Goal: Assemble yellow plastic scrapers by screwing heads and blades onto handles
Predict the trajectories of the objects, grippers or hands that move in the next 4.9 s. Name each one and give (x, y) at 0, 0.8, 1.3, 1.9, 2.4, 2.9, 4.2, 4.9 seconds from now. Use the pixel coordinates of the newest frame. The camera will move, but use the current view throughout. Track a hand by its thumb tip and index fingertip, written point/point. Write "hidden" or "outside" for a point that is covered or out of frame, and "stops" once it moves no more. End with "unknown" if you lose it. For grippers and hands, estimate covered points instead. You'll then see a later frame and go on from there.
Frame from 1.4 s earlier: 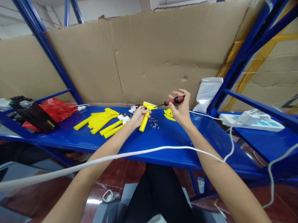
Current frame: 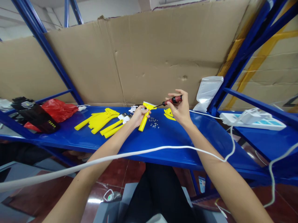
red and black screwdriver: (171, 101) (172, 101) (171, 101) (173, 101) (172, 101) (172, 101) (172, 101) (189, 93)
right hand: (166, 102)/(175, 92) (165, 104)/(176, 89) (166, 103)/(174, 92) (167, 102)/(175, 93) (167, 103)/(176, 90) (167, 102)/(177, 90) (165, 103)/(174, 93) (194, 89)/(198, 92)

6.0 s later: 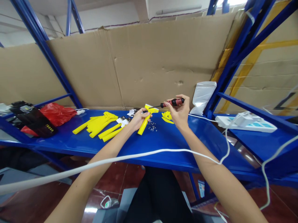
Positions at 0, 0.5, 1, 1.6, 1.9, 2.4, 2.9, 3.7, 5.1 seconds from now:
red and black screwdriver: (171, 103) (166, 105) (169, 104) (167, 104) (169, 105) (166, 105) stops
right hand: (165, 103)/(176, 97) (162, 107)/(169, 98) (163, 106)/(172, 99) (163, 106)/(171, 98) (164, 105)/(173, 97) (163, 106)/(170, 99) (162, 106)/(169, 101) stops

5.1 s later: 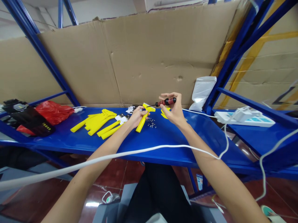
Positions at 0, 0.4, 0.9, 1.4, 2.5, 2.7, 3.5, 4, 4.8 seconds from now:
red and black screwdriver: (164, 102) (164, 102) (164, 102) (164, 101) (166, 101) (169, 95) (181, 109) (184, 107) (188, 108)
yellow plastic scraper: (144, 117) (144, 117) (144, 117) (144, 118) (145, 117) (146, 116) (154, 112) (163, 114) (165, 106)
left hand: (149, 112)/(144, 108) (149, 112)/(145, 108) (149, 113)/(145, 108) (150, 113)/(145, 109) (151, 113)/(145, 108) (152, 111)/(146, 107) (158, 104)/(160, 103) (167, 109)/(167, 111) (158, 103)/(158, 108)
right hand: (160, 104)/(169, 97) (160, 105)/(168, 96) (159, 105)/(167, 96) (160, 104)/(167, 96) (159, 103)/(169, 97) (164, 95)/(175, 91) (172, 97)/(172, 101) (172, 101)/(173, 104) (176, 96)/(181, 99)

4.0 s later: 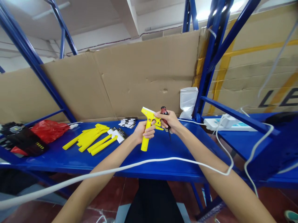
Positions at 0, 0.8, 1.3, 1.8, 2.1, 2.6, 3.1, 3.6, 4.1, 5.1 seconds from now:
red and black screwdriver: (166, 119) (172, 119) (180, 111) (181, 111) (184, 111) (182, 110) (177, 112) (171, 117) (170, 120) (168, 122)
yellow plastic scraper: (148, 127) (151, 119) (160, 108) (161, 108) (163, 104) (162, 109) (157, 115) (152, 127) (150, 130) (145, 130)
black and white packaging card: hidden hidden hidden hidden (135, 110) (146, 120) (144, 120) (158, 119) (157, 121) (152, 117)
left hand: (153, 121)/(152, 124) (146, 116)/(147, 120) (131, 117)/(131, 119) unknown
right hand: (153, 114)/(157, 116) (160, 108)/(166, 111) (173, 101)/(177, 104) (175, 101)/(178, 104) (179, 99)/(182, 103) (175, 98)/(178, 102) (168, 103)/(170, 105) (159, 112)/(163, 112) (156, 115)/(160, 116) (154, 116)/(155, 117)

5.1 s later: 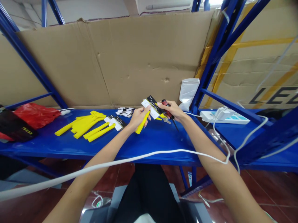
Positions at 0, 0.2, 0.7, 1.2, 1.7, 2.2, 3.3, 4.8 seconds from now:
red and black screwdriver: (169, 111) (171, 110) (173, 107) (170, 110) (162, 115) (164, 116) hidden (168, 133)
yellow plastic scraper: (145, 118) (145, 118) (143, 114) (138, 118) (134, 123) (89, 126) (93, 130) (93, 130)
black and white packaging card: (152, 107) (153, 106) (147, 97) (141, 100) (141, 109) (104, 116) (106, 119) (106, 119)
yellow plastic scraper handle: hidden hidden hidden hidden hidden hidden (81, 123) (131, 122)
left hand: (152, 105)/(150, 113) (155, 111)/(149, 111) (149, 104)/(147, 108) (145, 104)/(140, 111) (142, 115)/(145, 116) (106, 113)/(101, 121) (93, 120)/(89, 118) (137, 107)/(135, 109)
right hand: (156, 105)/(156, 106) (156, 105)/(159, 106) (164, 94)/(165, 99) (158, 101)/(161, 103) (148, 112)/(153, 110) (151, 109)/(154, 110) unknown

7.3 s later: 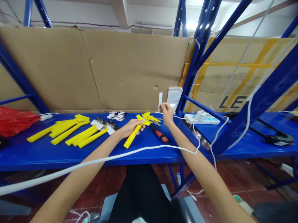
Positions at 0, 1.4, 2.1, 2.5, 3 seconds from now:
metal scraper blade: (160, 102) (138, 112) (141, 115) (144, 120) (144, 121)
yellow scraper head plate: hidden (152, 119) (155, 111) (163, 102) (150, 110)
left hand: (146, 120)/(144, 125) (142, 112)/(138, 116) (144, 116)/(140, 119) (147, 121)/(144, 124) (146, 122)/(144, 125)
right hand: (160, 102)/(161, 107) (154, 120)/(156, 123) (155, 110)/(157, 112) (161, 104)/(166, 104) (148, 112)/(154, 110)

